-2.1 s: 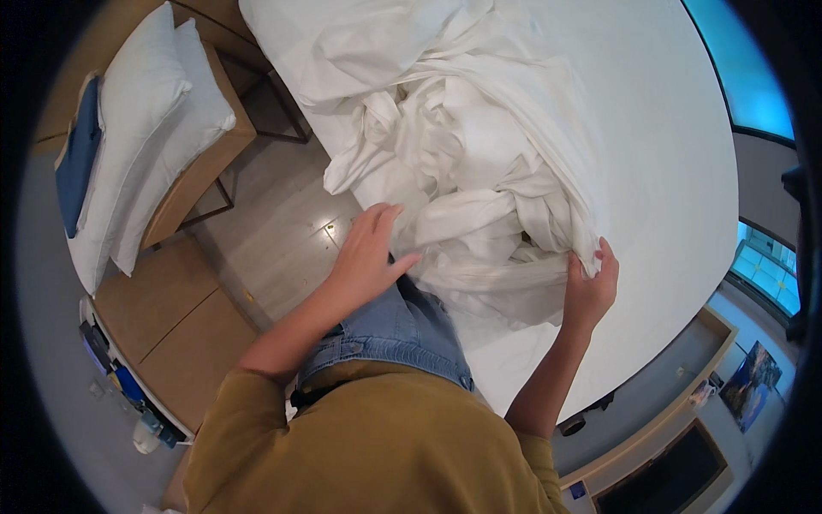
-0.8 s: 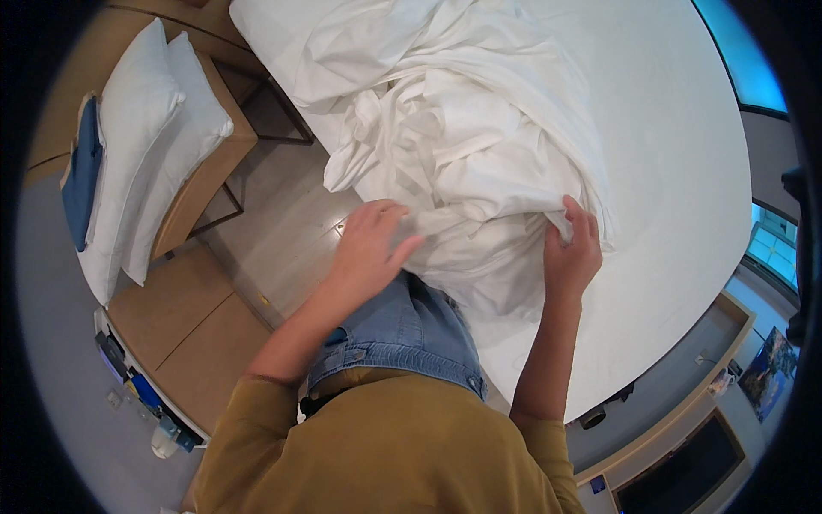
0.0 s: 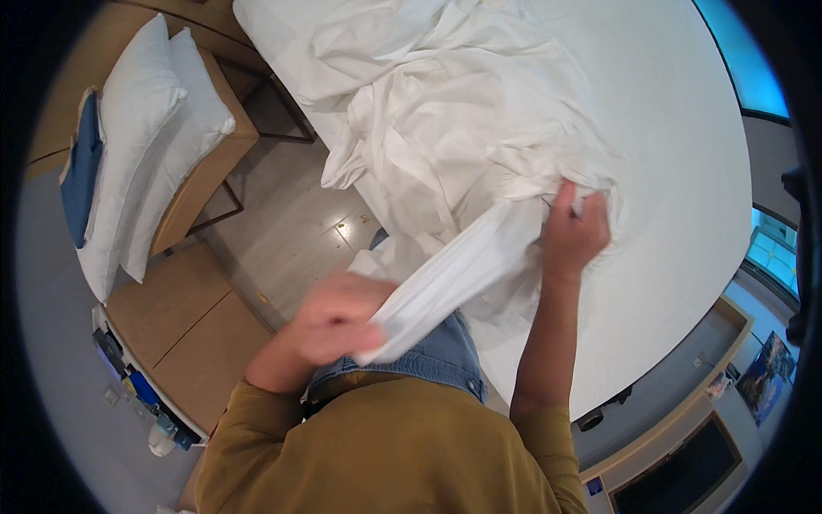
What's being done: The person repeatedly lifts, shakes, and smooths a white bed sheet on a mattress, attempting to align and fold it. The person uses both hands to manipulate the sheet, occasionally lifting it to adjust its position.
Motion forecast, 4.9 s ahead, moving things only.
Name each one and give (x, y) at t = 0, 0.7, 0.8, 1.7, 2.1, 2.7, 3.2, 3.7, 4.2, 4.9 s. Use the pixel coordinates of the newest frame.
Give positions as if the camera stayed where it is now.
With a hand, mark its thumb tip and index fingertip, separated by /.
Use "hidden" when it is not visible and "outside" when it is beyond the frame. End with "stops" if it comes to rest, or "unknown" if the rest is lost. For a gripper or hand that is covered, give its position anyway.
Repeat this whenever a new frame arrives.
white bed sheet: (462, 154) (462, 145) (462, 145) (483, 140) (456, 143) (460, 151) (513, 188) (598, 304) (622, 334) (513, 188)
left hand: (387, 328)/(363, 330) (431, 187)/(423, 177) (432, 172)/(423, 157) (449, 111)/(433, 60) (378, 180)/(360, 162) (417, 134)/(394, 95) (386, 202)/(391, 180) (528, 261)/(565, 246) (526, 117)/(521, 108) (517, 253)/(535, 241)
right hand: (566, 182)/(572, 201) (489, 246)/(519, 239) (475, 240)/(503, 238) (542, 308)/(543, 276) (518, 308)/(516, 283) (549, 354)/(559, 331) (582, 388)/(638, 360) (604, 505)/(655, 492) (646, 468)/(666, 455) (527, 377)/(609, 320)

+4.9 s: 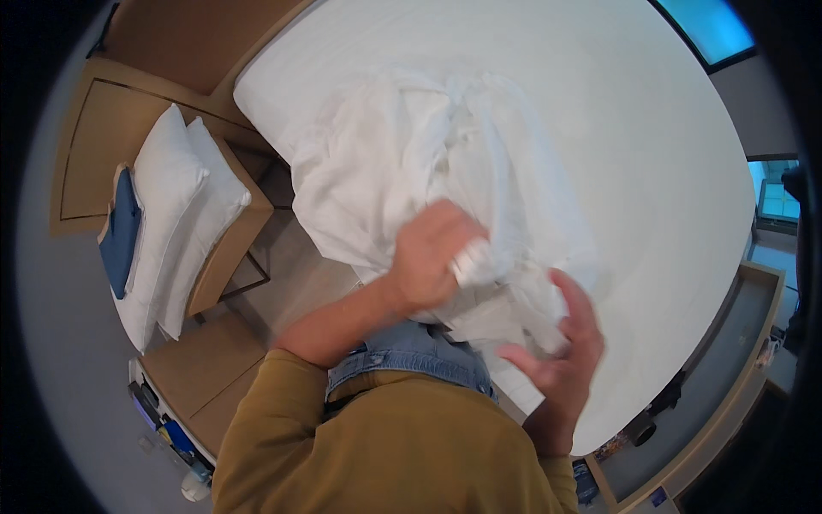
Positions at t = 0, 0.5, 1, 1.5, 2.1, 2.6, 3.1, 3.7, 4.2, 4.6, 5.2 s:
white bed sheet: (443, 199) (421, 191) (423, 197) (440, 206) (451, 208) (460, 245) (471, 239) (495, 252) (524, 307) (476, 247) (458, 241)
left hand: (463, 250)/(471, 235) (407, 170)/(397, 138) (429, 301)/(436, 273) (376, 249)/(359, 204) (472, 217)/(475, 193) (435, 280)/(441, 258) (467, 297)/(475, 276) (464, 324)/(473, 309) (348, 334)/(350, 337) (428, 346)/(436, 339) (470, 373)/(476, 365)
right hand: (495, 355)/(557, 285) (521, 291)/(520, 280) (647, 260)/(648, 244) (685, 319)/(679, 294) (657, 365)/(658, 335) (632, 337)/(636, 321) (616, 362)/(660, 326) (697, 399)/(710, 389) (709, 389)/(713, 378) (677, 353)/(673, 348) (497, 390)/(529, 325)

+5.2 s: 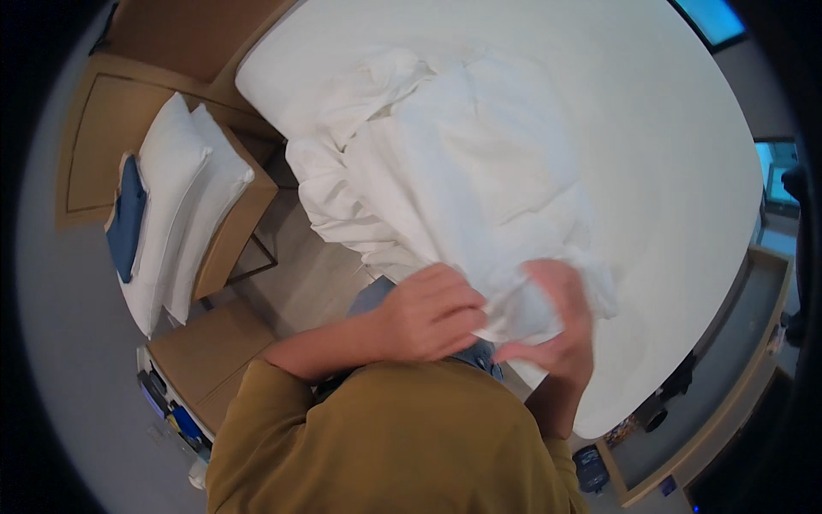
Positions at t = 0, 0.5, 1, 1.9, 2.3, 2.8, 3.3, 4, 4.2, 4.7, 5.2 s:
white bed sheet: (450, 186) (387, 174) (375, 176) (386, 172) (394, 181) (411, 164) (430, 190) (410, 188) (424, 185) (442, 186) (437, 179)
left hand: (468, 327)/(474, 316) (444, 287)/(441, 267) (341, 239)/(335, 228) (365, 231)/(361, 221) (312, 203)/(308, 204) (405, 268)/(422, 256) (387, 272)/(390, 259) (353, 178)/(346, 171) (394, 220)/(384, 218) (445, 249)/(442, 237) (383, 226)/(380, 222)
right hand: (499, 350)/(530, 277) (485, 299)/(500, 289) (444, 305)/(474, 292) (597, 338)/(595, 302) (463, 307)/(487, 301) (547, 368)/(563, 321) (574, 345)/(587, 318) (540, 340)/(560, 322) (576, 313)/(590, 302) (569, 331)/(580, 318) (551, 317)/(572, 297)

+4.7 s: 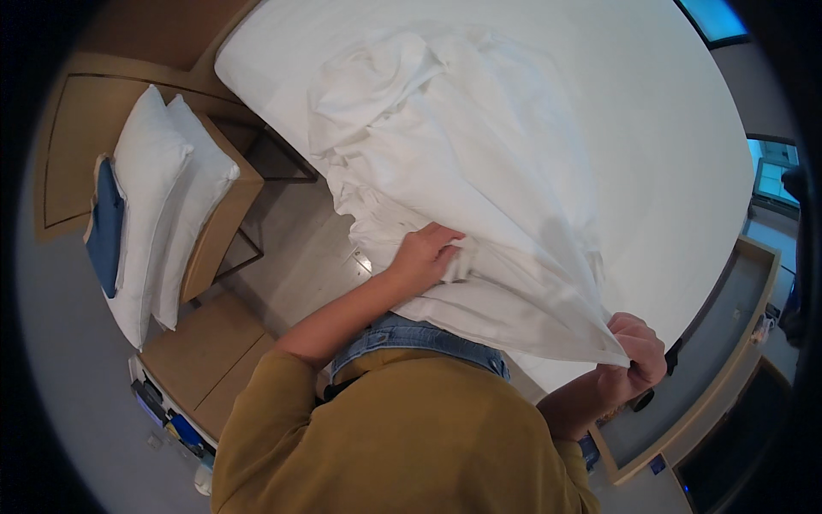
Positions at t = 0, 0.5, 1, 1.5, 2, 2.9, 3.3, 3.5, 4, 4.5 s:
white bed sheet: (462, 193) (457, 186) (467, 189) (474, 186) (460, 186) (407, 221) (444, 171) (423, 163) (402, 174) (388, 177)
left hand: (455, 252)/(452, 239) (389, 228)/(386, 224) (373, 217)/(377, 205) (457, 234)/(470, 220) (360, 228)/(364, 221) (233, 320)/(233, 313) (492, 288)/(489, 278) (491, 301)/(490, 290) (380, 247)/(369, 232) (365, 209)/(353, 192)
right hand: (601, 356)/(609, 342) (579, 338)/(599, 319) (589, 338)/(606, 322) (575, 343)/(596, 325) (577, 318)/(594, 302) (633, 289)/(628, 283) (666, 299)/(676, 290) (505, 322)/(536, 266) (506, 295)/(522, 278) (498, 295)/(516, 283)

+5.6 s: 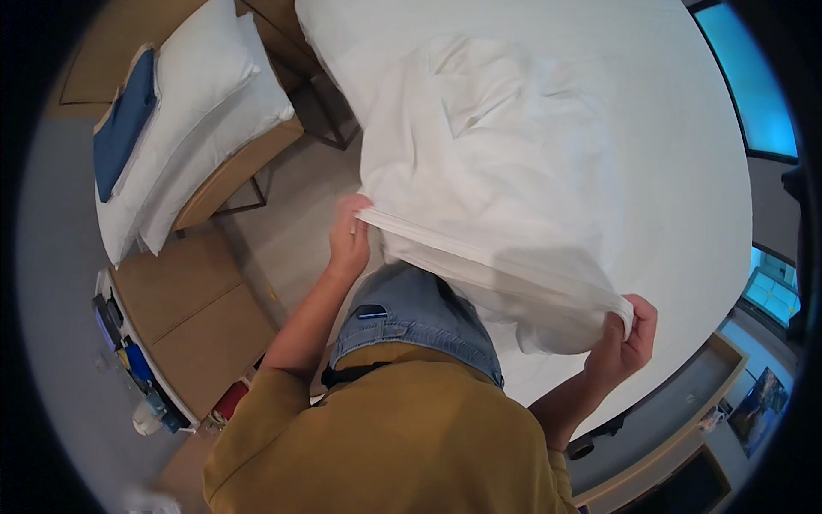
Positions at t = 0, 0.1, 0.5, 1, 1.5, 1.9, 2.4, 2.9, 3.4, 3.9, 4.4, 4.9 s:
white bed sheet: (485, 186) (489, 187) (593, 290) (528, 216) (496, 195) (471, 208) (477, 203) (476, 192) (485, 192) (491, 195) (498, 199) (499, 196)
left hand: (374, 219)/(377, 210) (361, 204)/(363, 195) (593, 261)/(642, 264) (525, 298)/(529, 288) (508, 322)/(502, 294) (407, 259)/(409, 246) (362, 220)/(371, 208) (477, 331)/(498, 298) (487, 327)/(503, 303) (492, 277)/(488, 261) (477, 311)/(482, 299) (480, 325)/(496, 316)
right hand: (617, 310)/(622, 304) (615, 307)/(620, 300) (679, 384)/(685, 373) (654, 358)/(668, 347) (532, 323)/(537, 316) (598, 342)/(605, 329) (649, 365)/(649, 348) (583, 347)/(592, 338) (579, 337)/(575, 325) (614, 324)/(578, 323) (617, 295)/(593, 296) (614, 309)/(613, 289)

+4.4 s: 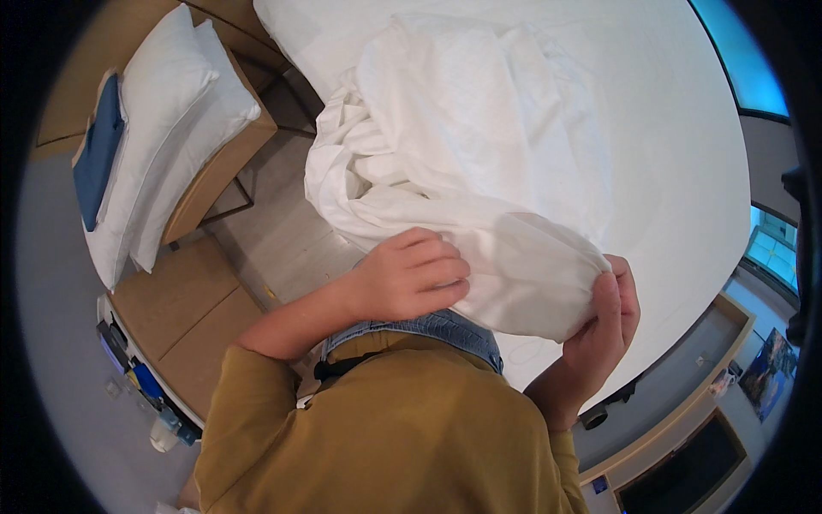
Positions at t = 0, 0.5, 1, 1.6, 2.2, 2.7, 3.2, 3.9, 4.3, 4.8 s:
white bed sheet: (469, 173) (468, 171) (457, 150) (453, 166) (447, 156) (448, 159) (439, 172) (462, 184) (459, 178) (486, 192)
left hand: (460, 296)/(463, 283) (464, 312)/(479, 300) (457, 279)/(477, 256) (408, 189)/(401, 171) (440, 322)/(424, 311) (504, 283)/(511, 269) (314, 212)/(310, 192) (353, 166)/(337, 149) (314, 142)/(308, 134) (341, 172)/(329, 151)
right hand: (612, 270)/(585, 272) (608, 287)/(606, 264) (496, 288)/(502, 257) (570, 322)/(571, 305) (648, 312)/(676, 279) (549, 304)/(564, 281) (593, 308)/(608, 294) (624, 327)/(632, 312) (627, 321)/(638, 314) (652, 367)/(651, 350)

